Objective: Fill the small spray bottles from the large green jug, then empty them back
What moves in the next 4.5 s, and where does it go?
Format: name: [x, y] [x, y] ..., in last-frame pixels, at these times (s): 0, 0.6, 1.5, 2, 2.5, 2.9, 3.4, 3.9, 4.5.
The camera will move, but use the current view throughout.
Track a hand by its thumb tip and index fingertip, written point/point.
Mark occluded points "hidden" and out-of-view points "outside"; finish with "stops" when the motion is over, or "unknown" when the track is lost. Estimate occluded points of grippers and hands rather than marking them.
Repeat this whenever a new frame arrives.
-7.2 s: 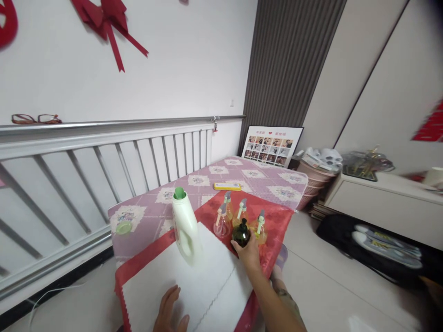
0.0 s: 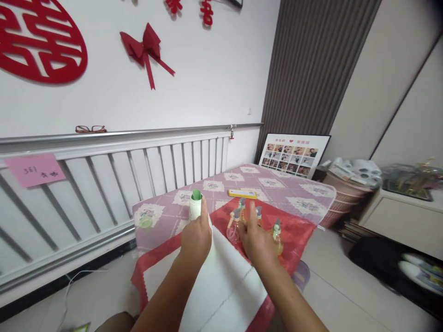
large pale green jug: [197, 216] [197, 216] [207, 248] [209, 260] stops
dark green round bottle: [255, 246] [255, 246] [255, 246] [255, 246] [252, 247] [256, 276] outside [173, 301] [173, 301]
black pump cap: [257, 229] [257, 229] [257, 229] [257, 229] [256, 231] [272, 252] [187, 301] [171, 285] [171, 282]
left hand: [203, 224]/[202, 202] [205, 264]/[204, 242] [192, 310]/[195, 294] [192, 309]/[193, 298] [192, 304]/[190, 295] [188, 301]/[188, 292] outside/[175, 296] [177, 312]/[161, 287] [177, 312]/[162, 285]
right hand: [243, 223]/[251, 204] [223, 246]/[220, 233] [206, 272]/[206, 268] [242, 273]/[240, 265] [252, 236]/[253, 231] [260, 261]/[262, 253] [182, 318]/[177, 298] [170, 291]/[172, 272] [170, 291]/[176, 268]

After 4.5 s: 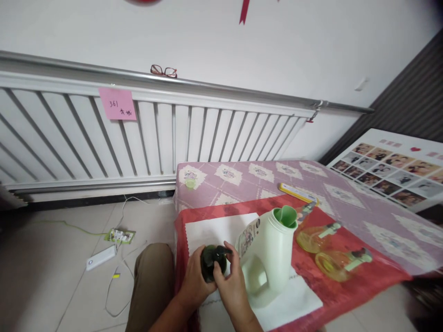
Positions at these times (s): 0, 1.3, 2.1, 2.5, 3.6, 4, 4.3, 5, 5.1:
large pale green jug: [270, 255] [270, 255] [270, 255] [270, 255] [270, 255] [270, 255] [270, 255] [270, 255] [263, 262]
black pump cap: [221, 254] [218, 250] [219, 256] [221, 256] [197, 221] [196, 235] stops
right hand: [217, 260]/[225, 242] [216, 256]/[229, 238] [216, 262]/[227, 239] [217, 259]/[217, 248] [200, 223]/[198, 220] [196, 227]/[198, 221] [212, 232]/[210, 223] [273, 285]/[281, 272] [267, 284]/[273, 273]

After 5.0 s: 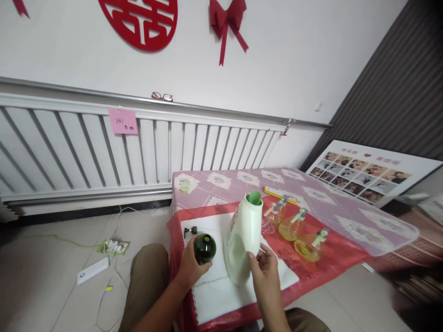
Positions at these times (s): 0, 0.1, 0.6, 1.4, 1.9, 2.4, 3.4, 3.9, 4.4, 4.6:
large pale green jug: [244, 238] [244, 238] [247, 238] [271, 228] [255, 235] [248, 245] [257, 245] [267, 249] [267, 249] [257, 248]
dark green round bottle: [204, 249] [204, 248] [204, 248] [212, 248] [209, 240] [215, 227] [229, 193] [236, 220] [249, 246] [225, 241]
left hand: [207, 262]/[196, 236] [207, 262]/[196, 236] [206, 262]/[196, 236] [213, 265]/[202, 234] [213, 254]/[201, 226] unknown
right hand: [251, 251]/[258, 244] [246, 251]/[252, 246] [241, 251]/[245, 250] [286, 227]/[292, 235] [266, 241]/[268, 242] [245, 258]/[245, 258] [255, 260]/[250, 253] [274, 269]/[278, 258] [278, 270]/[285, 253] [272, 267]/[267, 260]

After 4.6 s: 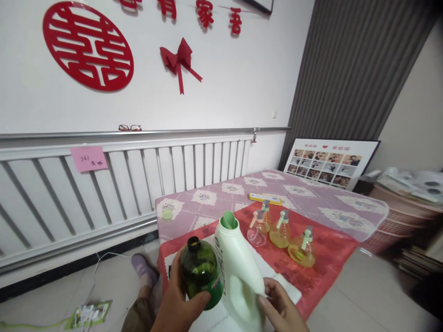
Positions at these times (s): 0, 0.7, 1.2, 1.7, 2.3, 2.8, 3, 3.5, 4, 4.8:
large pale green jug: [238, 272] [228, 265] [232, 268] [234, 265] stops
dark green round bottle: [201, 274] [183, 272] [182, 239] [200, 217] [206, 214] [208, 213] [208, 213] [209, 211] [209, 209] [210, 207]
left hand: [207, 288]/[188, 246] [188, 281]/[169, 249] [187, 252]/[174, 219] [200, 232]/[197, 198] [197, 226]/[207, 198] [201, 224]/[213, 197] [200, 223]/[214, 197] [199, 221]/[214, 197] [199, 217]/[215, 197] [196, 215]/[218, 196]
right hand: [260, 290]/[257, 281] [226, 284]/[226, 276] [231, 288]/[232, 281] [232, 291]/[230, 280] stops

